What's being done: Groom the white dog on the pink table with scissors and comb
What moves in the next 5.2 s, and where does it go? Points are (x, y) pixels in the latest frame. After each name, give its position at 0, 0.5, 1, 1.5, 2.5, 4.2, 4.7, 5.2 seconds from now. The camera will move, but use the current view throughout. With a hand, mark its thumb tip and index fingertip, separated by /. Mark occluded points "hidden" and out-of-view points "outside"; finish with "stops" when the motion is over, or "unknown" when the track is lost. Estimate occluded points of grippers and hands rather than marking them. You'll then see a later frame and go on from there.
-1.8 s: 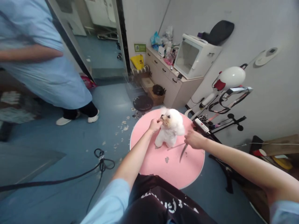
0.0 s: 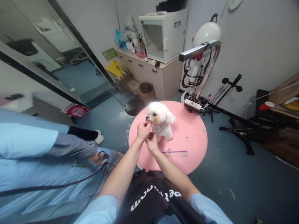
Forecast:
white fluffy dog: (161, 121) (161, 122) (158, 122) (159, 122) (159, 123) (153, 120) (158, 118) (159, 116)
curved grooming scissors: (155, 133) (154, 132) (175, 118) (167, 104) (149, 133) (171, 160) (167, 139) (174, 139)
purple metal comb: (175, 153) (175, 153) (175, 153) (175, 153) (175, 153) (167, 147) (156, 141) (165, 136)
left hand: (151, 123)/(150, 126) (151, 124)/(150, 127) (146, 125)/(145, 128) (159, 113)/(157, 115) (159, 110)/(157, 111) (148, 123)/(149, 125) (150, 125)/(150, 120) (155, 118)/(154, 117)
right hand: (145, 138)/(149, 135) (144, 135)/(149, 133) (168, 122)/(168, 124) (165, 106)/(167, 110) (142, 137)/(144, 136) (175, 158)/(176, 160) (155, 135)/(157, 139) (165, 135)/(165, 140)

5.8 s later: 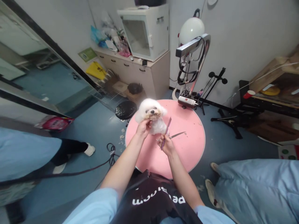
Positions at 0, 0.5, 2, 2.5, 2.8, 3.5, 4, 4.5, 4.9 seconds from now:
curved grooming scissors: (174, 136) (181, 137) (164, 117) (162, 126) (161, 126) (159, 124) (160, 124) (162, 123) (163, 122)
purple metal comb: (165, 134) (180, 140) (178, 131) stops
left hand: (151, 118)/(151, 117) (156, 121)/(157, 120) (152, 116)/(153, 117) (151, 116)/(151, 118) (151, 118)/(151, 119) (148, 117)/(149, 119) (149, 117)/(150, 120) stops
right hand: (160, 132)/(162, 137) (179, 142)/(178, 146) (164, 124)/(163, 123) (168, 132)/(166, 130) (168, 131)/(165, 130) (168, 130)/(164, 128) (169, 129)/(165, 128) (170, 128)/(167, 127) (170, 127)/(165, 123)

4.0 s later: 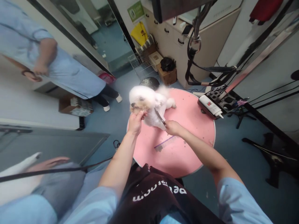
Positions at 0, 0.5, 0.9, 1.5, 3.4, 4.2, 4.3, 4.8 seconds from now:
white fluffy dog: (150, 105) (150, 106) (153, 106) (152, 106) hidden (150, 125) (148, 127) (145, 136)
curved grooming scissors: (161, 119) (164, 120) (165, 119) (166, 126) (178, 130) (182, 166) (162, 171) (163, 151)
purple metal comb: (164, 142) (164, 142) (164, 142) (164, 142) (163, 105) (163, 121) (150, 135) (150, 118)
left hand: (143, 111)/(145, 113) (143, 112)/(145, 114) (146, 112)/(147, 114) (149, 110)/(151, 112) unknown
right hand: (167, 130)/(164, 126) (169, 129)/(167, 126) (170, 128)/(168, 122) (172, 134)/(170, 132) (168, 124)/(173, 129) (170, 148)/(176, 148) (163, 150)/(168, 148) (155, 143)/(163, 147)

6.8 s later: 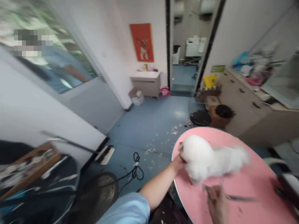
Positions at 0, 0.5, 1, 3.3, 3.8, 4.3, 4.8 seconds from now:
white fluffy dog: (210, 159) hidden hidden (206, 162) (216, 157) (220, 157) (212, 154)
curved grooming scissors: hidden hidden (161, 114) (161, 137) (183, 127) (183, 133) (185, 125)
purple metal comb: hidden hidden (158, 111) (162, 136) (189, 135) (187, 138) (183, 130)

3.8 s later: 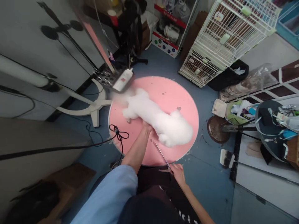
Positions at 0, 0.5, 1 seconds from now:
white fluffy dog: (158, 119) (161, 117) (169, 121)
curved grooming scissors: (167, 170) (180, 157) (171, 172)
purple metal comb: (161, 154) (174, 148) (179, 161)
left hand: (145, 111)/(153, 110) (156, 122)/(155, 116) (159, 124)/(160, 118)
right hand: (172, 169)/(168, 168) (178, 161)/(174, 157) (182, 164)/(177, 159)

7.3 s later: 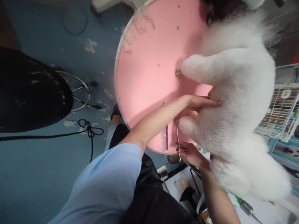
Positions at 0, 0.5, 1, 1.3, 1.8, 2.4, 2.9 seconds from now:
white fluffy dog: (241, 109) (242, 109) (242, 109) (243, 108) (241, 108) (229, 115) (213, 118)
curved grooming scissors: hidden (180, 142) (177, 142) (176, 144) (174, 143) (164, 151) (160, 137)
left hand: (221, 107)/(223, 106) (222, 108)/(221, 105) (224, 109)/(224, 104) (224, 109)/(224, 103) (222, 111)/(222, 103) (214, 105)/(213, 106) (198, 91)/(195, 96)

